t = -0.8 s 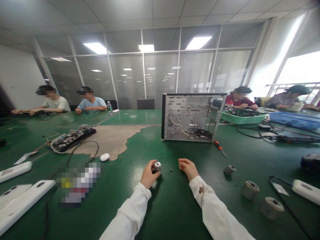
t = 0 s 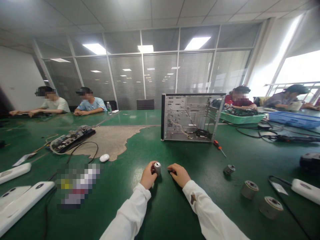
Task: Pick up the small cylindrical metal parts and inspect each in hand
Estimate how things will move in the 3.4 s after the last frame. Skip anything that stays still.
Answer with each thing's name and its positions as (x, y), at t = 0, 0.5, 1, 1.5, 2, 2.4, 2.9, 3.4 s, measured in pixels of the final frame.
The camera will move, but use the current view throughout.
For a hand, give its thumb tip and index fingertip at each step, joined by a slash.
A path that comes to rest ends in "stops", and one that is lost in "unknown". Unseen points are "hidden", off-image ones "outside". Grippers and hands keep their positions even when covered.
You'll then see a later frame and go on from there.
silver metal cylinder: (157, 167) (157, 167) (158, 168) (161, 170) (163, 173) (164, 173) stops
tiny dark metal insert: (170, 172) (169, 172) (169, 172) (167, 165) hidden hidden hidden hidden
left hand: (155, 176)/(158, 163) (154, 176)/(158, 163) (155, 177)/(159, 164) (157, 178)/(162, 165) (160, 180)/(165, 166) stops
right hand: (173, 173)/(167, 170) (173, 173)/(167, 171) (173, 173)/(168, 171) (170, 167)/(166, 164) (166, 171)/(161, 170) stops

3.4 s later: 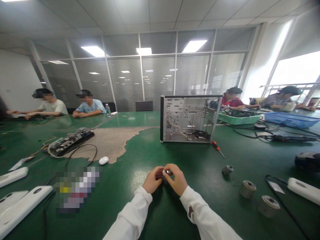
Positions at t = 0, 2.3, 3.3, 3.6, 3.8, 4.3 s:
silver metal cylinder: (166, 175) hidden (277, 212) stops
silver metal cylinder: (269, 206) (264, 204) (190, 177) (157, 171) stops
left hand: (162, 182)/(166, 170) (159, 177)/(161, 168) (159, 176)/(160, 168) (155, 172)/(156, 163) (159, 174)/(159, 163) (160, 176)/(161, 167)
right hand: (167, 174)/(164, 172) (261, 202)/(266, 190) (191, 179)/(190, 165) (158, 177)/(159, 162) (161, 178)/(162, 161) (164, 172)/(165, 163)

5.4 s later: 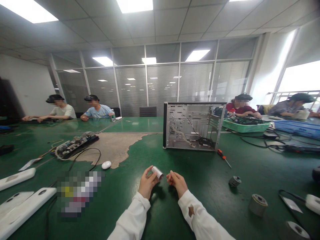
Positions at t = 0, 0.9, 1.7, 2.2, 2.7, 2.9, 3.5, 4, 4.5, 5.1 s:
silver metal cylinder: (157, 173) (153, 172) (153, 176) (157, 179) (164, 177) (163, 175) (166, 177) (163, 175) (160, 179) (154, 176)
left hand: (157, 172)/(153, 167) (151, 169)/(154, 169) (151, 171)/(158, 166) (157, 175)/(161, 169) (166, 183)/(168, 173) (165, 181)/(167, 174) (167, 184)/(172, 181) (162, 181)/(169, 174) (162, 178)/(159, 169) (154, 171)/(157, 174)
right hand: (171, 171)/(170, 179) (171, 179)/(172, 185) (171, 179)/(173, 186) (171, 179)/(172, 185) (171, 179)/(172, 185) (170, 178)/(171, 184) (170, 176)/(169, 183) (170, 177)/(169, 183) (171, 178)/(172, 186) (170, 177)/(168, 181)

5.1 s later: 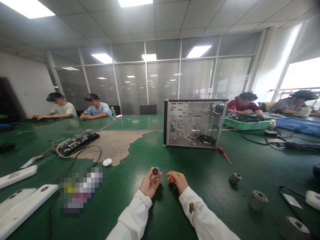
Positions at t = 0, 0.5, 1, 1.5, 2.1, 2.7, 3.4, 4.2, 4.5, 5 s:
silver metal cylinder: (155, 173) (162, 172) (165, 175) (164, 176) (158, 172) (158, 173) (158, 173) (184, 178) (201, 181) (232, 184)
left hand: (154, 168)/(157, 171) (159, 171)/(158, 165) (166, 180)/(166, 168) (165, 181)/(165, 167) (160, 175)/(157, 164) (159, 179)/(158, 166) (159, 180)/(158, 166) (159, 180)/(160, 167) stops
right hand: (170, 174)/(168, 178) (170, 173)/(169, 178) (167, 175)/(166, 172) (170, 173)/(168, 172) (173, 179)/(171, 178) (176, 173)/(174, 170) (177, 177)/(173, 172) (184, 179)/(181, 176) (216, 176)/(214, 173) (171, 182)/(166, 173)

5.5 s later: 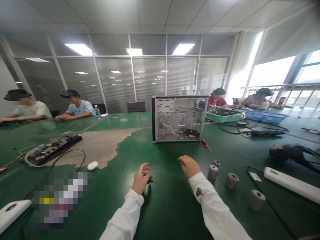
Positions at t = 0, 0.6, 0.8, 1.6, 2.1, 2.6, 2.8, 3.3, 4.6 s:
silver metal cylinder: (256, 200) (256, 200) (256, 200) (256, 200) (256, 200) (247, 200) (201, 190) (147, 169) (148, 165)
silver metal cylinder: (213, 172) (213, 172) (213, 172) (214, 171) (226, 174) stops
left hand: (149, 175)/(148, 165) (150, 174)/(149, 164) (150, 174)/(149, 164) (150, 174)/(149, 164) (149, 174)/(148, 164) (150, 175)/(149, 165) (150, 175)/(150, 165) (150, 175)/(150, 163) (145, 163)/(145, 163)
right hand: (183, 163)/(179, 163) (217, 165)/(213, 163) (216, 166)/(214, 165) (214, 168)/(212, 167) (226, 170)/(229, 166) (242, 199)/(237, 190) (201, 193)/(194, 178) (160, 175)/(160, 163) (155, 172)/(153, 165)

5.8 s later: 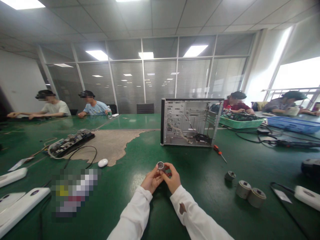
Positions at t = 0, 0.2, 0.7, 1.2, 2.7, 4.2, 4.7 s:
silver metal cylinder: (162, 167) (161, 166) (157, 164) (154, 166) (159, 166) (158, 174) (159, 175)
left hand: (158, 166)/(163, 167) (156, 165)/(164, 168) (150, 162)/(163, 168) (148, 163)/(162, 168) (161, 171)/(157, 162) (164, 180)/(161, 172) (165, 182)/(163, 174)
right hand: (162, 173)/(163, 166) (163, 172)/(164, 164) (168, 167)/(168, 163) (167, 168)/(167, 164) (167, 168)/(167, 165) (162, 172)/(161, 170) (163, 172)/(161, 172)

